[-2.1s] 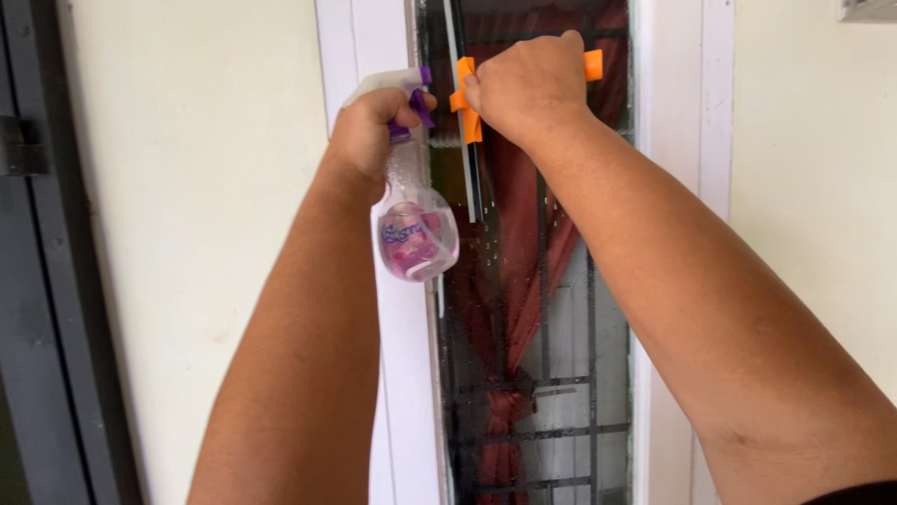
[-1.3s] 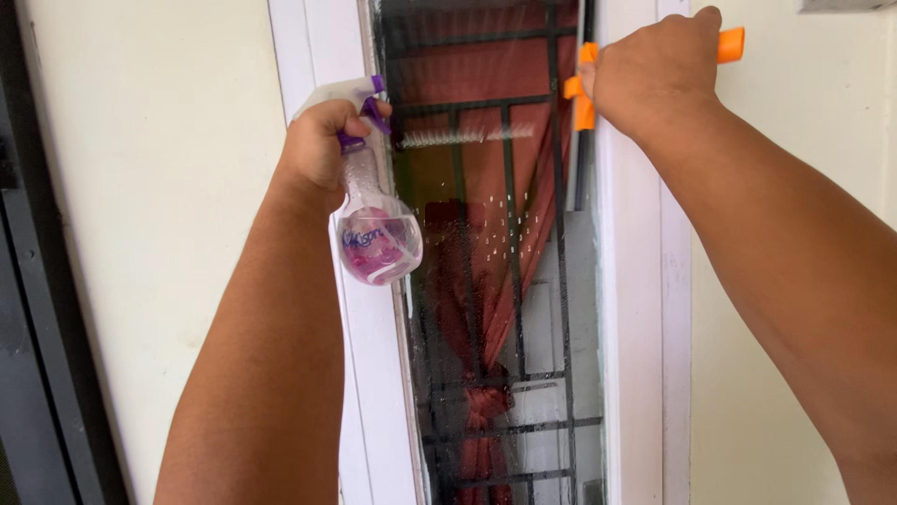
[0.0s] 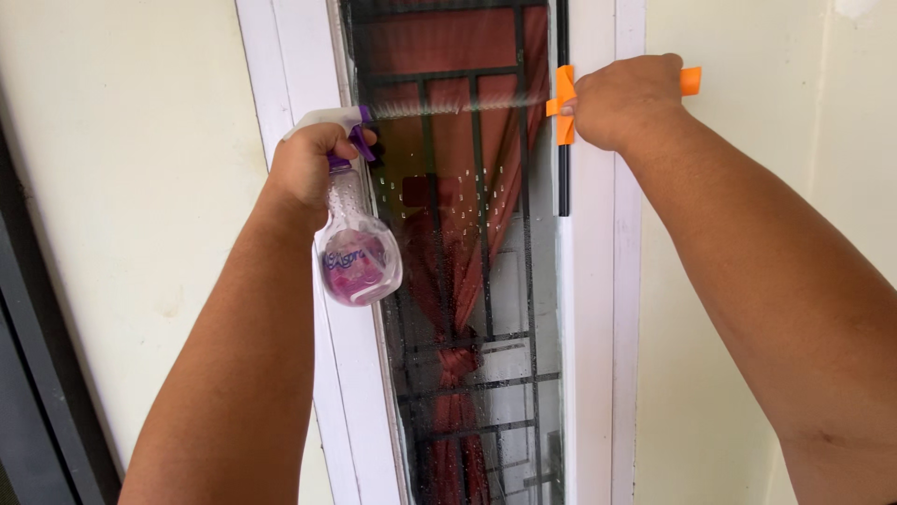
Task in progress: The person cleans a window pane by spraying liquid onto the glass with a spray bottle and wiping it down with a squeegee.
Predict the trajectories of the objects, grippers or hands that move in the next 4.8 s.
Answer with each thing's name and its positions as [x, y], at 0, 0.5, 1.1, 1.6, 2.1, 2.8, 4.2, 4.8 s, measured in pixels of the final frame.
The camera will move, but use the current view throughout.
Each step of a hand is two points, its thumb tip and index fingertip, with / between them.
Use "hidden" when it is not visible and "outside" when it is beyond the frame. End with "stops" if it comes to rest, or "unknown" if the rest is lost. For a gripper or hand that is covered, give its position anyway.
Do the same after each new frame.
clear spray bottle with purple trigger: [350, 217] [358, 225] [367, 226] [363, 231] [369, 244] [378, 285] [383, 321] [386, 324]
orange-handled squeegee: [568, 105] [517, 131] [402, 183] [494, 175] [571, 176] [405, 240] [568, 220] [414, 282]
left hand: [346, 147]/[365, 134] [350, 163]/[379, 150] [358, 162]/[392, 147] [361, 168]/[391, 156] [365, 189]/[388, 172] [370, 228]/[403, 210] [375, 267]/[401, 249] [378, 270]/[410, 253]
right hand: [570, 105]/[596, 119] [524, 135]/[550, 144] [404, 185]/[425, 191] [500, 175]/[521, 185] [589, 181]/[596, 188] [419, 241]/[427, 241] [585, 247]/[586, 241] [422, 283]/[433, 284]

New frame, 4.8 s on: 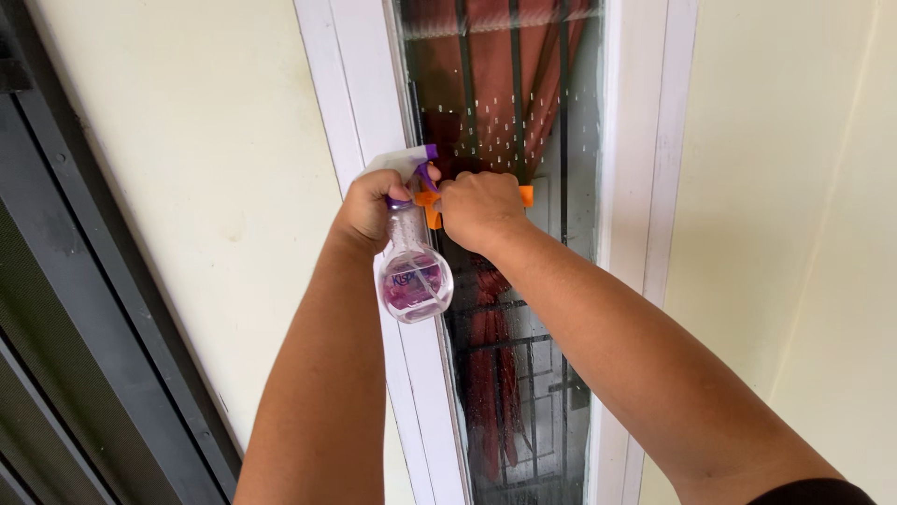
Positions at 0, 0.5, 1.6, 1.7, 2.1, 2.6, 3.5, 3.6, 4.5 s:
clear spray bottle with purple trigger: [409, 244] [408, 244] [412, 280] [411, 281] [413, 284] [413, 284] [418, 341] [425, 349] [430, 355]
orange-handled squeegee: [435, 202] [486, 193] [499, 229] [471, 248] [443, 268] [536, 259] [490, 301] [464, 317] [547, 304]
left hand: [399, 192]/[431, 173] [405, 193]/[435, 173] [405, 237]/[436, 216] [403, 239]/[436, 219] [409, 242]/[441, 215] [411, 242]/[441, 209] [412, 304]/[438, 268] [418, 317]/[439, 279] [423, 321]/[433, 286]
right hand: [443, 204]/[453, 204] [503, 202]/[506, 201] [527, 251]/[524, 243] [501, 264]/[499, 259] [453, 283]/[464, 276] [563, 276]/[569, 272] [506, 319]/[516, 317] [478, 330]/[487, 328] [566, 319]/[573, 318]

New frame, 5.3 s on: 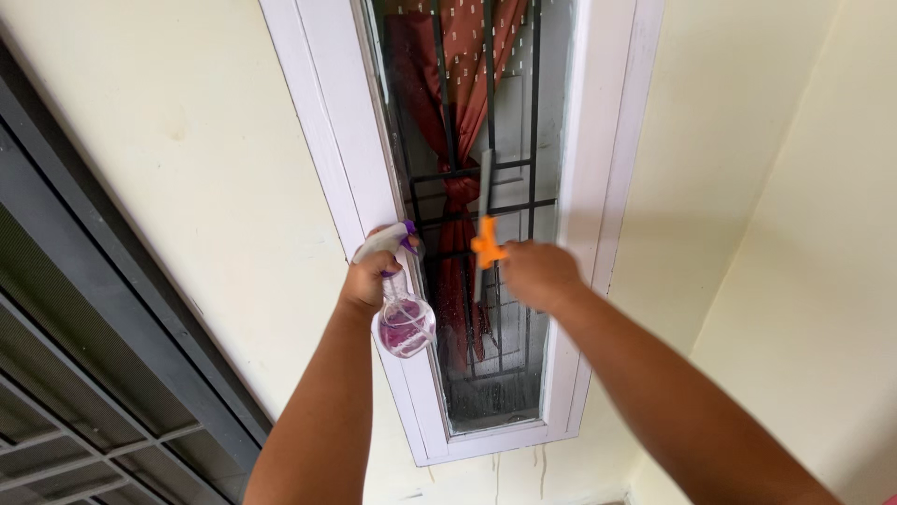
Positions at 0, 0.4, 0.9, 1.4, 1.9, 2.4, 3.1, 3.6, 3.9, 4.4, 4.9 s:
clear spray bottle with purple trigger: [399, 295] [410, 305] [411, 304] [415, 297] [411, 324] [419, 334] [419, 326] [420, 333] [418, 343] [423, 346] [430, 350]
orange-handled squeegee: [489, 245] [423, 281] [470, 265] [565, 250] [474, 301] [443, 308] [551, 275] [486, 317] [441, 326] [479, 319] [561, 311]
left hand: [389, 264]/[409, 228] [399, 278]/[413, 245] [403, 280]/[406, 248] [406, 272]/[406, 242] [397, 302]/[406, 267] [408, 314]/[416, 283] [409, 308]/[412, 275] [408, 315]/[415, 280] [407, 323]/[417, 289] [416, 331]/[419, 300] [418, 333]/[419, 302]
right hand: [509, 263]/[516, 264] [432, 290]/[439, 289] [473, 278]/[488, 285] [572, 263]/[585, 270] [485, 320]/[492, 315] [452, 323]/[463, 324] [565, 288]/[572, 291] [505, 333]/[507, 328] [456, 342]/[463, 340] [492, 334]/[496, 333] [573, 325]/[577, 329]

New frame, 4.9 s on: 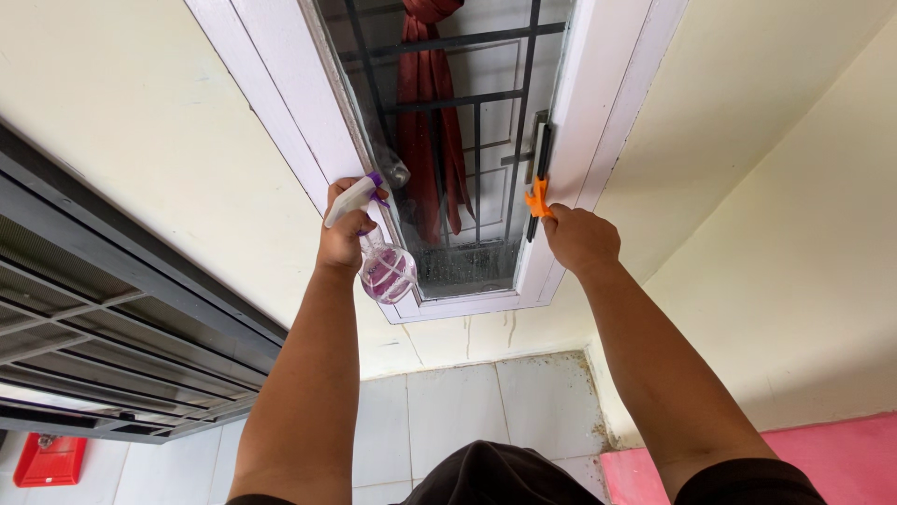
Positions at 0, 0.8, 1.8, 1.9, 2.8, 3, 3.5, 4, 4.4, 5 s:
clear spray bottle with purple trigger: [377, 244] [376, 251] [393, 244] [394, 246] [392, 252] [390, 251] [404, 255] stops
orange-handled squeegee: [538, 202] [444, 231] [499, 222] [518, 223] [420, 246] [423, 245] [502, 239] [499, 243] [438, 254] [474, 249]
left hand: [363, 224]/[364, 186] [369, 232]/[376, 197] [382, 230]/[384, 199] [383, 231]/[384, 201] [391, 242]/[402, 217] [393, 244]/[404, 220] [402, 247]/[408, 221] [403, 245]/[399, 213] [404, 245]/[409, 217] [408, 249]/[416, 226]
right hand: [548, 219]/[553, 223] [457, 247]/[459, 242] [508, 239]/[508, 234] [527, 239]/[527, 236] [431, 264]/[432, 256] [435, 263]/[437, 254] [510, 256]/[511, 250] [510, 259]/[510, 250] [449, 269]/[448, 261] [489, 262]/[485, 251]

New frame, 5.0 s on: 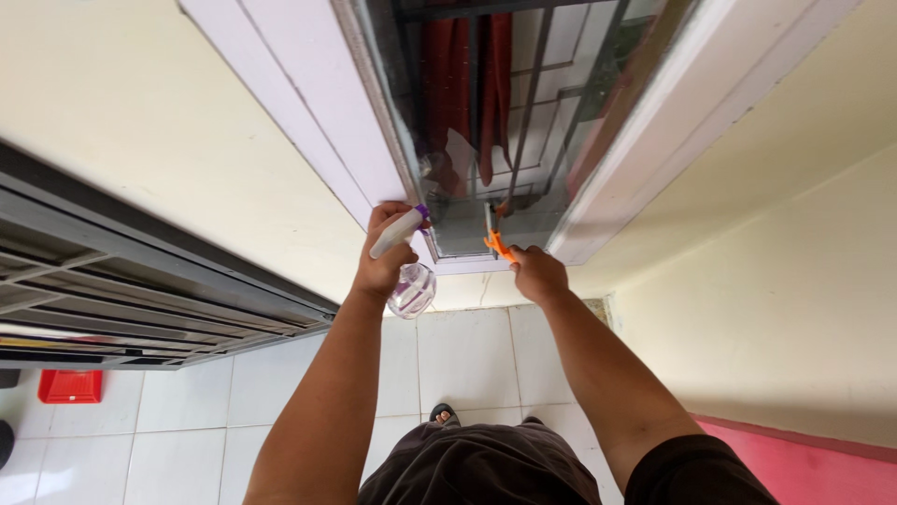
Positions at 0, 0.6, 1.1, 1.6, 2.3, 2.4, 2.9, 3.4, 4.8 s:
clear spray bottle with purple trigger: [406, 264] [409, 263] [391, 255] [404, 266] [390, 260] [385, 260] [401, 263] [411, 263] [339, 195]
orange-handled squeegee: [496, 244] [534, 251] [439, 231] [518, 233] [444, 224] [424, 216] [528, 212] [604, 202] [572, 109]
left hand: [408, 256]/[424, 223] [405, 255]/[415, 217] [390, 248]/[403, 205] [404, 258]/[417, 218] [385, 246]/[387, 201] [381, 244]/[384, 198] [399, 247]/[404, 201] [410, 244]/[414, 193] [331, 143]/[348, 83]
right hand: [513, 263]/[511, 248] [546, 275]/[546, 262] [453, 253]/[455, 241] [529, 255]/[532, 244] [466, 250]/[471, 243] [443, 241]/[454, 236] [546, 236]/[548, 231] [615, 235]/[618, 238] [608, 145]/[613, 158]

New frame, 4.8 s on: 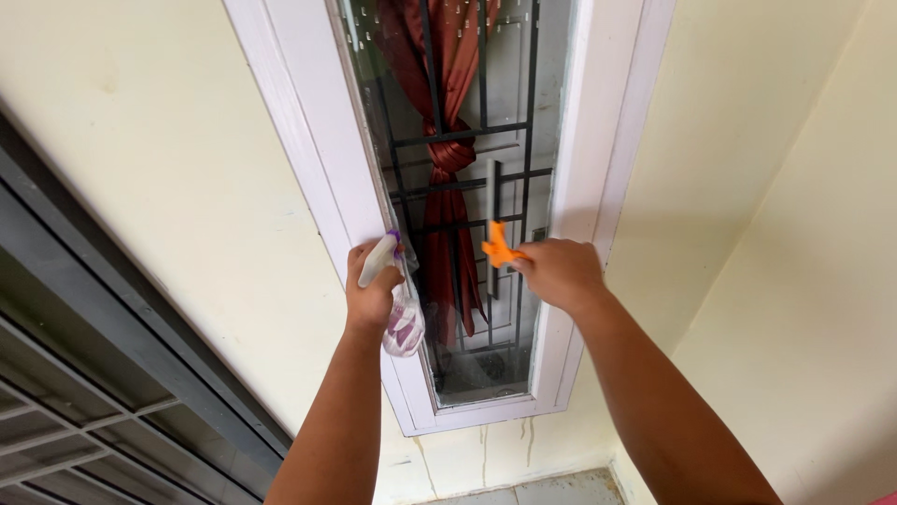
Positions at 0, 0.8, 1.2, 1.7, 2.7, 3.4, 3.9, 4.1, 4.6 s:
clear spray bottle with purple trigger: [397, 297] [392, 260] [389, 255] [366, 167] [352, 130] [336, 39] [316, 33] outside outside
orange-handled squeegee: [499, 247] [485, 211] [563, 190] [393, 141] [544, 70] [413, 30] [579, 3] outside outside
left hand: [394, 273]/[400, 248] [385, 227]/[379, 201] [381, 220]/[377, 191] [357, 122]/[369, 83] [342, 60]/[348, 39] outside outside outside outside
right hand: [517, 259]/[524, 266] [501, 218]/[510, 227] [574, 201]/[582, 202] [410, 151]/[431, 156] [570, 80]/[584, 96] [429, 40]/[452, 59] [601, 6]/[619, 35] outside/[526, 6] outside

